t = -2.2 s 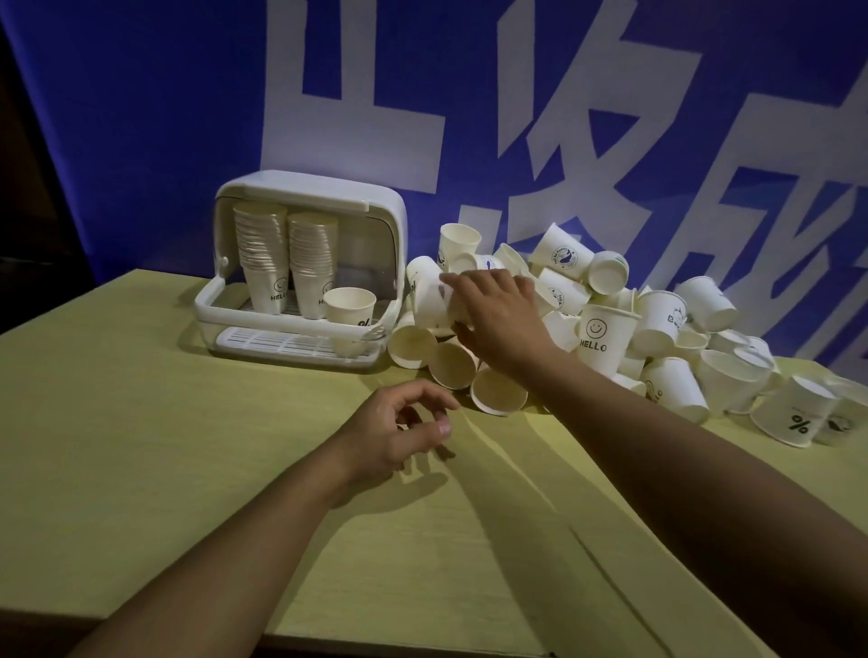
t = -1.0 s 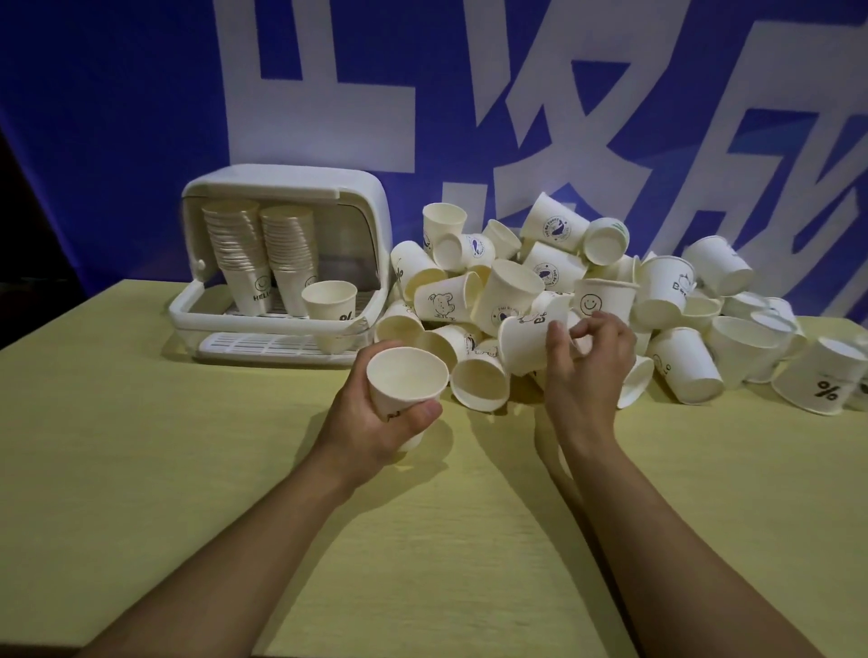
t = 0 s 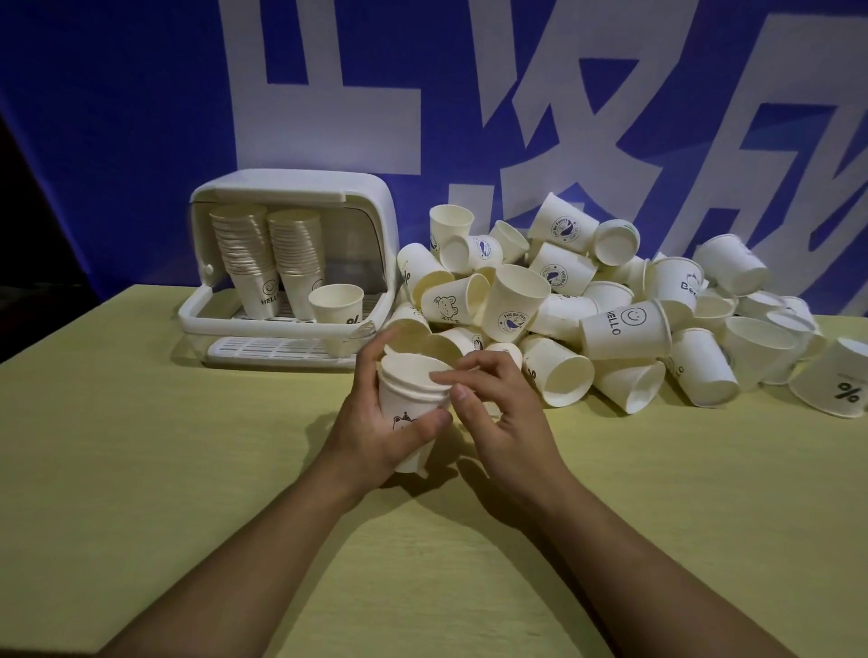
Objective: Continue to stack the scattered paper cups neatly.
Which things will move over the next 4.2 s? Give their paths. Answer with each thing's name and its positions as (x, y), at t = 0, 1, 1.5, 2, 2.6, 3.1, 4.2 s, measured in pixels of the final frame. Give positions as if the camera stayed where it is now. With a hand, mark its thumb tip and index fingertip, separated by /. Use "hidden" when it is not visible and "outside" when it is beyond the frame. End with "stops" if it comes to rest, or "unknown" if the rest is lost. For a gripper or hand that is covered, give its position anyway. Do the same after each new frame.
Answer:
white paper cup with bear print: (410, 423) (419, 433) (429, 453) (427, 449) (422, 434) stops
white paper cup with rabbit print: (556, 370) (498, 357) (489, 348) (451, 358) (433, 375) hidden hidden
white paper cup with blue whale logo: (513, 301) (513, 301) (513, 301) (513, 301) (513, 301) (507, 334) (433, 373)
left hand: (453, 415)/(405, 327) (455, 432)/(431, 361) (467, 454)/(451, 350) (471, 453)/(429, 329) (460, 431)/(429, 350) (465, 439)/(438, 348) (463, 436)/(423, 351)
right hand: (457, 386)/(432, 372) (485, 365)/(512, 328) (489, 370)/(520, 330) (456, 387)/(484, 326) (497, 363)/(564, 309) (493, 341)/(548, 295) (550, 366)/(559, 342)

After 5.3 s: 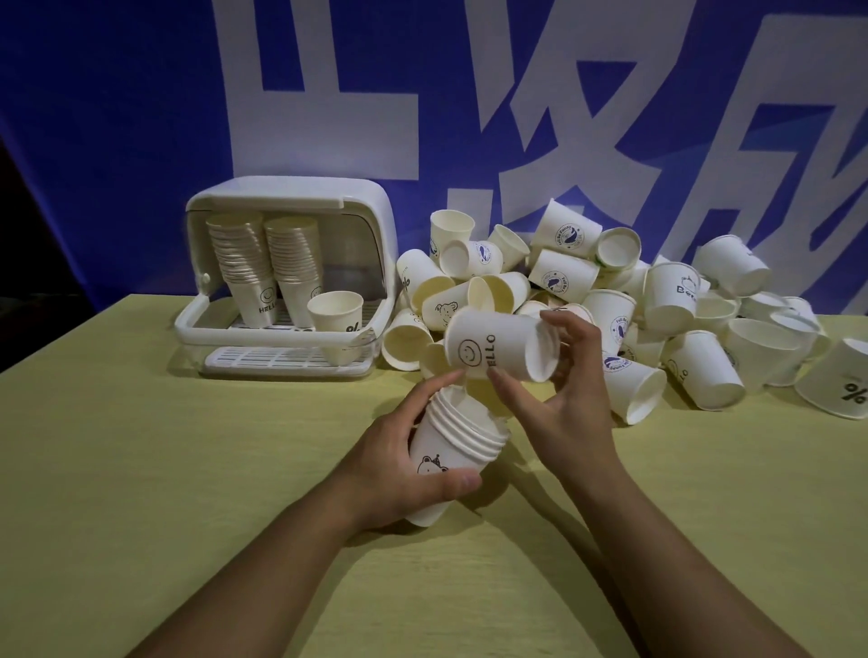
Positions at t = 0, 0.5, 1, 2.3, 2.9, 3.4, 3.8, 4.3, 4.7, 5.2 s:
white paper cup with bear print: (441, 475) (434, 468) (432, 460) (435, 470) (436, 475) (428, 459) (435, 465) stops
white HELLO smiley paper cup: (499, 345) (474, 345) (460, 351) (464, 393) hidden hidden hidden hidden hidden hidden
white paper cup with percent sign: hidden hidden hidden (518, 359) (473, 355) (447, 367) hidden hidden hidden hidden
white paper cup with percent sign: (557, 326) (557, 326) (557, 326) (557, 326) (557, 326) (557, 326) (561, 345) (542, 358) (539, 327) (498, 329)
left hand: (484, 486)/(468, 367) (482, 472)/(446, 346) (476, 458)/(429, 347) (476, 468)/(448, 358) (482, 471)/(444, 343) (470, 447)/(420, 334) (477, 454)/(435, 342) (479, 456)/(438, 343) (478, 460)/(440, 345) (485, 460)/(441, 341)
right hand: (493, 373)/(542, 313) (487, 390)/(519, 306) (486, 386)/(503, 319) (512, 368)/(551, 309) (497, 368)/(508, 376) (497, 365)/(476, 344) (542, 364)/(552, 367) (554, 356)/(577, 350) (579, 325)/(573, 316) (533, 349)/(530, 304)

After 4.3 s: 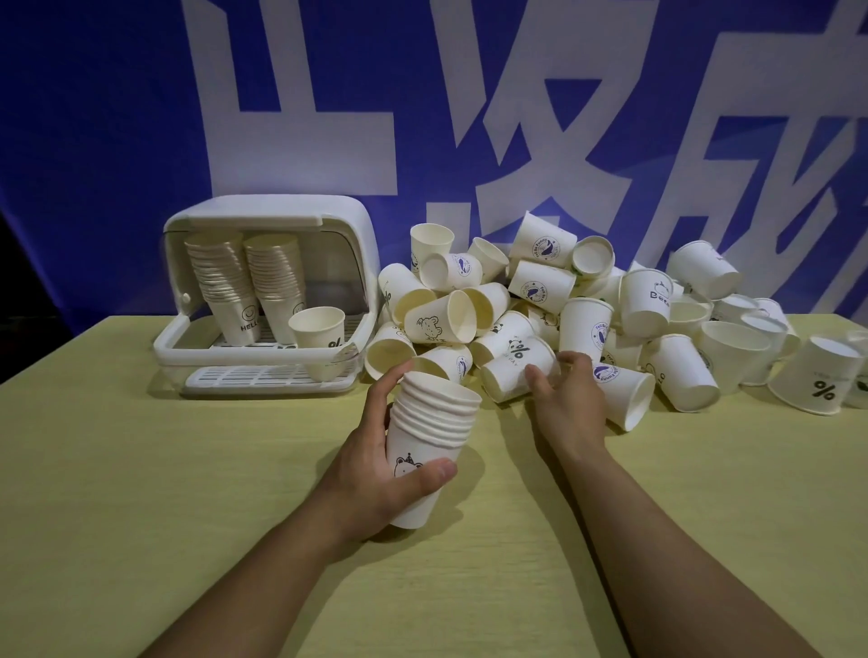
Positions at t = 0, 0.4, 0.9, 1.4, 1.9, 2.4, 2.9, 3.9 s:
white paper cup with bear print: (419, 480) (417, 481) (419, 482) (402, 464) (385, 444) (389, 450) (393, 454) (415, 478)
white paper cup with percent sign: (518, 368) (510, 340) (460, 347) (409, 366) hidden hidden hidden hidden
white paper cup with small print: (443, 364) (443, 364) (443, 364) (443, 364) (443, 364) (471, 419) (467, 434) (445, 356)
left hand: (458, 468)/(415, 357) (457, 472)/(418, 359) (464, 471)/(419, 355) (445, 443)/(376, 336) (421, 416)/(361, 337) (425, 425)/(369, 341) (432, 430)/(377, 342) (456, 463)/(407, 350)
right hand: (534, 364)/(557, 358) (555, 333)/(549, 325) (509, 360)/(504, 316) (437, 399)/(430, 345) (448, 410)/(450, 340) (466, 377)/(473, 372) (461, 425)/(459, 388) (462, 379)/(463, 344)

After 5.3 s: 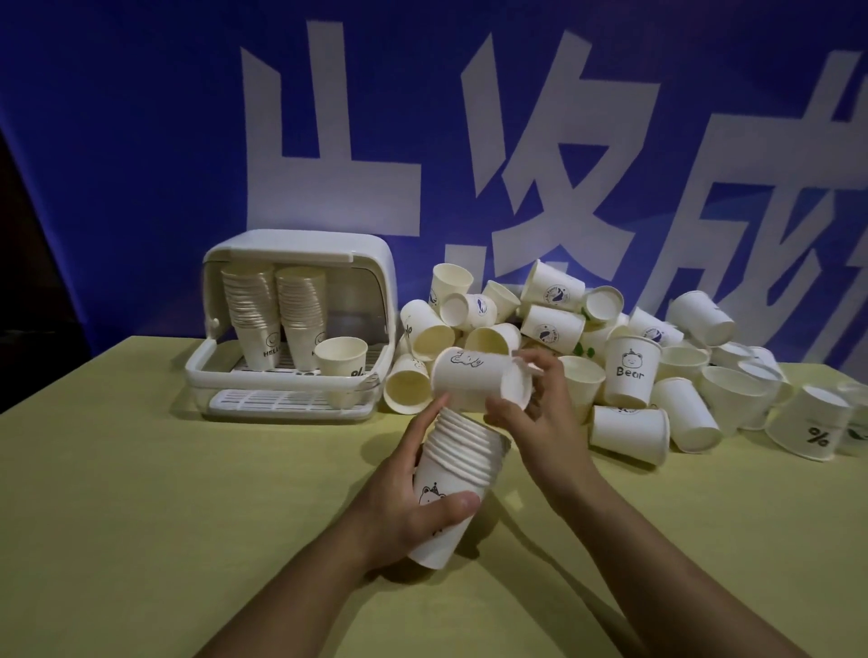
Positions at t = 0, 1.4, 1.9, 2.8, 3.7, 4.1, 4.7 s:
white paper cup with bear print: (443, 518) (571, 477) (568, 493) (546, 482) (564, 512) (554, 502) (545, 486)
white paper cup with bear print: (631, 370) (643, 366) (655, 352) (574, 381) hidden hidden hidden
white paper cup with blue whale logo: (629, 433) (629, 433) (629, 433) (632, 424) (573, 364) (565, 376) (554, 382)
left hand: (482, 501)/(450, 390) (616, 463)/(560, 357) (610, 490)/(562, 377) (586, 467)/(519, 359) (602, 496)/(553, 377) (594, 483)/(527, 367) (584, 473)/(515, 367)
right hand: (489, 397)/(508, 362) (632, 356)/(676, 333) (635, 360)/(689, 315) (603, 439)/(610, 397) (605, 369)/(591, 381) (591, 380)/(580, 357) (582, 388)/(588, 360)

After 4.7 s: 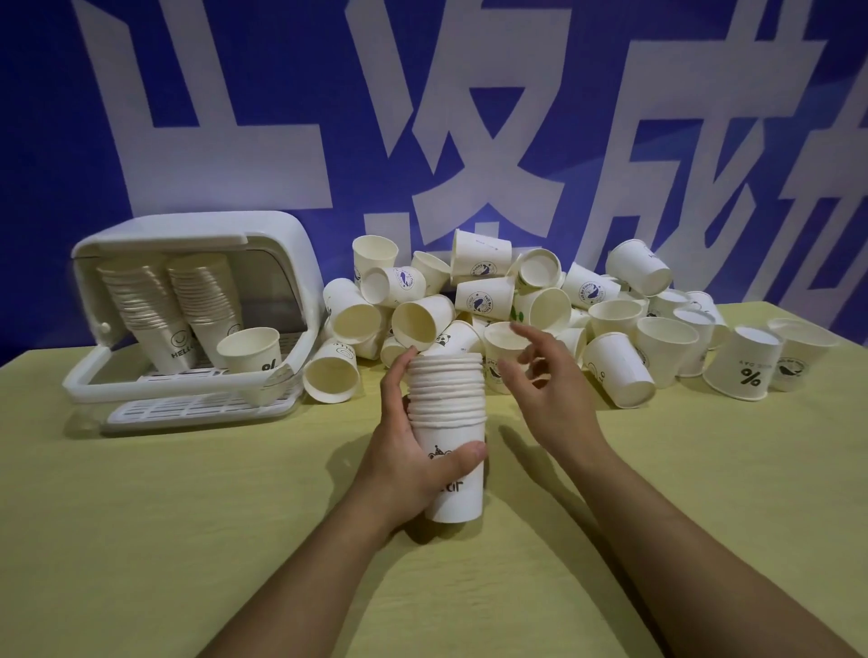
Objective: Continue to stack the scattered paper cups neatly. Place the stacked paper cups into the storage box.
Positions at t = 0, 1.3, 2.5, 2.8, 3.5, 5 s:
white paper cup with bear print: (452, 472) (460, 492) (261, 413) (213, 352) (265, 363) (255, 329)
white paper cup with blue whale logo: (505, 353) (492, 331) (219, 304) hidden hidden hidden
left hand: (493, 453)/(417, 345) (504, 483)/(453, 348) (272, 370)/(178, 298) (210, 314)/(99, 249) (275, 347)/(224, 288) (262, 285)/(227, 267)
right hand: (503, 358)/(508, 326) (516, 333)/(536, 297) (318, 330)/(313, 318) (299, 410)/(285, 408) (303, 412)/(284, 414) (338, 375)/(318, 372)

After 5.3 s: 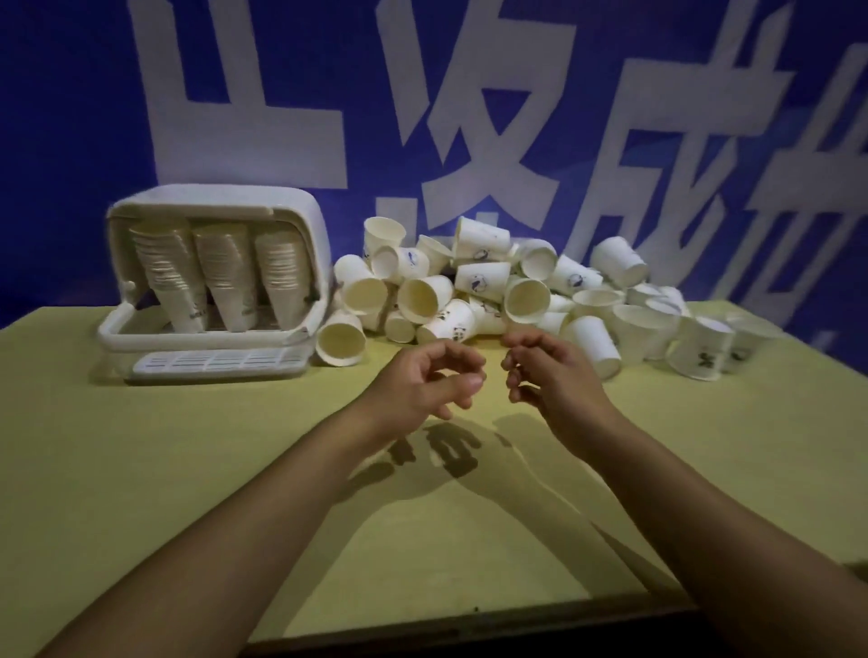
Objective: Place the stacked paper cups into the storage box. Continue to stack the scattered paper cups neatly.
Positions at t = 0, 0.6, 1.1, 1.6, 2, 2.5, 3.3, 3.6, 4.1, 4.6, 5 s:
white paper cup with percent sign: (700, 347) (700, 347) (705, 350) (668, 366) (621, 389) (625, 383) (621, 389) (616, 388) (612, 389) (626, 400) (617, 402)
white paper cup with round logo: (746, 341) (746, 341) (746, 341) (746, 341) (746, 341) (754, 347) (656, 340) (627, 362) (622, 357) (640, 368) hidden
white paper cup with rabbit print: hidden (673, 324) (673, 324) (673, 324) (673, 324) (673, 324) (673, 324) (673, 324) (664, 328) (687, 301) (640, 338)
left hand: (480, 378)/(483, 364) (687, 413)/(686, 398) (670, 407)/(663, 394) (669, 370)/(627, 339) (666, 383)/(610, 324) (665, 409)/(624, 335) (668, 407)/(622, 332) (652, 397)/(620, 316) (652, 389)/(618, 330) (670, 398)/(639, 334) (660, 398)/(619, 328)
right hand: (517, 352)/(500, 344) (731, 367)/(718, 357) (717, 343)/(723, 336) (669, 406)/(716, 354) (691, 373)/(709, 344) (735, 329)/(811, 313) (659, 331)/(685, 289) (621, 368)/(625, 338) (673, 328)/(673, 309) (693, 315)/(724, 282) (660, 333)/(674, 300)

